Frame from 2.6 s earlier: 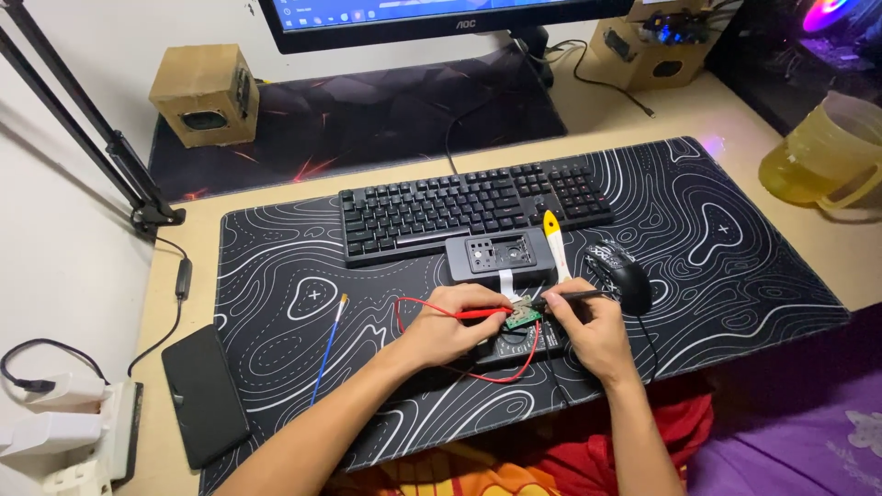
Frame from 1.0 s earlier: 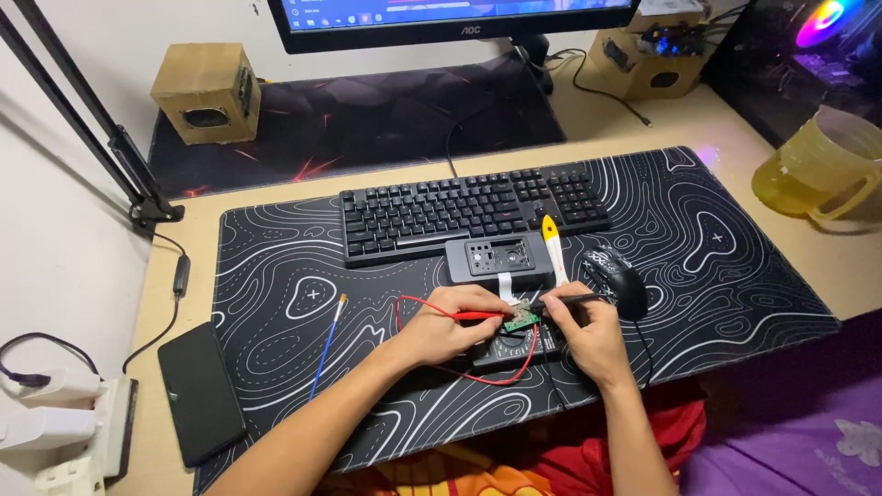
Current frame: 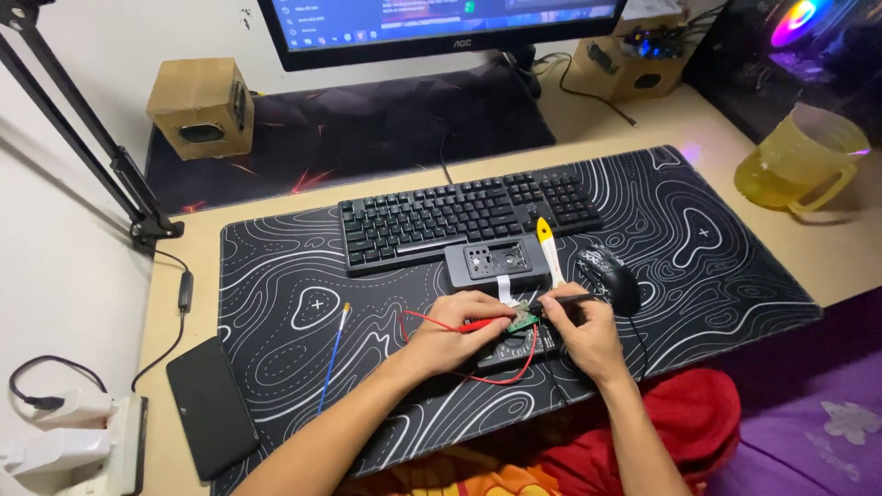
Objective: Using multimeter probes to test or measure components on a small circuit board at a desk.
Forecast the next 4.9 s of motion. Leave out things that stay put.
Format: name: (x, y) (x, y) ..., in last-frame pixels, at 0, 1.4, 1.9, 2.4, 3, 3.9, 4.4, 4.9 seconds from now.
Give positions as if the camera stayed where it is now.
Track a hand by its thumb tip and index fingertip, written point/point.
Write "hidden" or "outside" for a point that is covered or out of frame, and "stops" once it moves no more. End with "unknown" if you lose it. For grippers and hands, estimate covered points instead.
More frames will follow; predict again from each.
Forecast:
black multimeter probe: (565, 299) (572, 293) (566, 299) (569, 297) (570, 296) (569, 299) (557, 329) (548, 323)
right hand: (545, 299)/(540, 303) (547, 296)/(547, 298) (540, 302)/(541, 302) (542, 301)/(544, 298) (546, 298)/(545, 299) (542, 301)/(541, 298) (532, 347)/(534, 298) (529, 330)/(526, 293)

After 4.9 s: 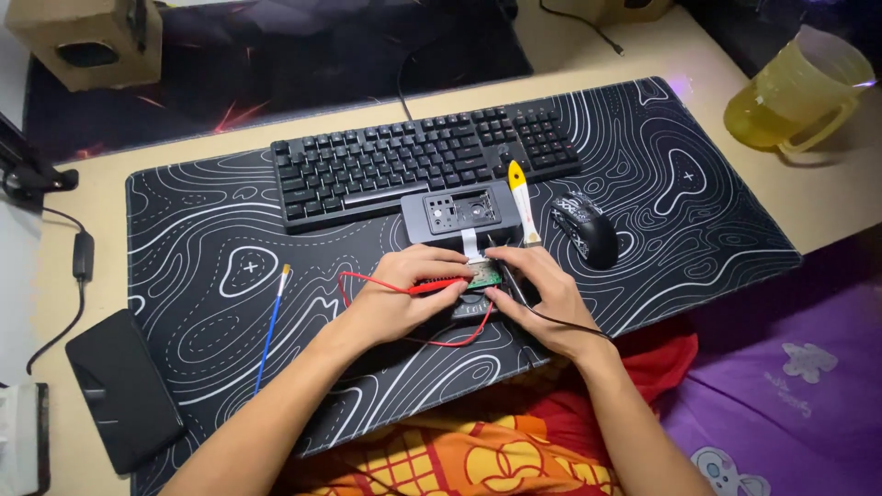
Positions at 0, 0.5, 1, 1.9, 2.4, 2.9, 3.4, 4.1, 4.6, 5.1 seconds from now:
black multimeter probe: (511, 282) (511, 283) (512, 286) (527, 267) (545, 260) (536, 279) (537, 264) (536, 266) (534, 273) (535, 275)
right hand: (491, 291)/(488, 249) (490, 284)/(487, 249) (490, 284)/(486, 252) (513, 246)/(497, 231) (525, 256)/(536, 224) (519, 269)/(495, 258) (510, 263)/(498, 253) (506, 263)/(494, 259) stops

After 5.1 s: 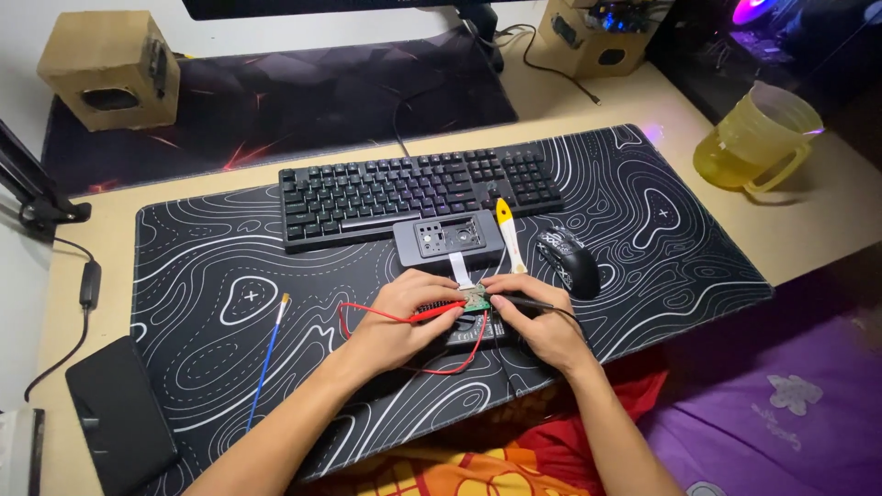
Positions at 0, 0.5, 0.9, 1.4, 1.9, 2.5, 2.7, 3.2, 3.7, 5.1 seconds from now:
black multimeter probe: (524, 302) (524, 302) (524, 299) (525, 295) (524, 297) (524, 301) (526, 301) (588, 268) (586, 274) (600, 272)
right hand: (492, 295)/(483, 290) (492, 295)/(484, 290) (490, 295)/(483, 289) (492, 294)/(485, 289) (492, 295)/(485, 290) (491, 295)/(483, 290) (492, 295)/(485, 289) (571, 260)/(567, 245) (566, 263)/(557, 257) (583, 257)/(585, 228)

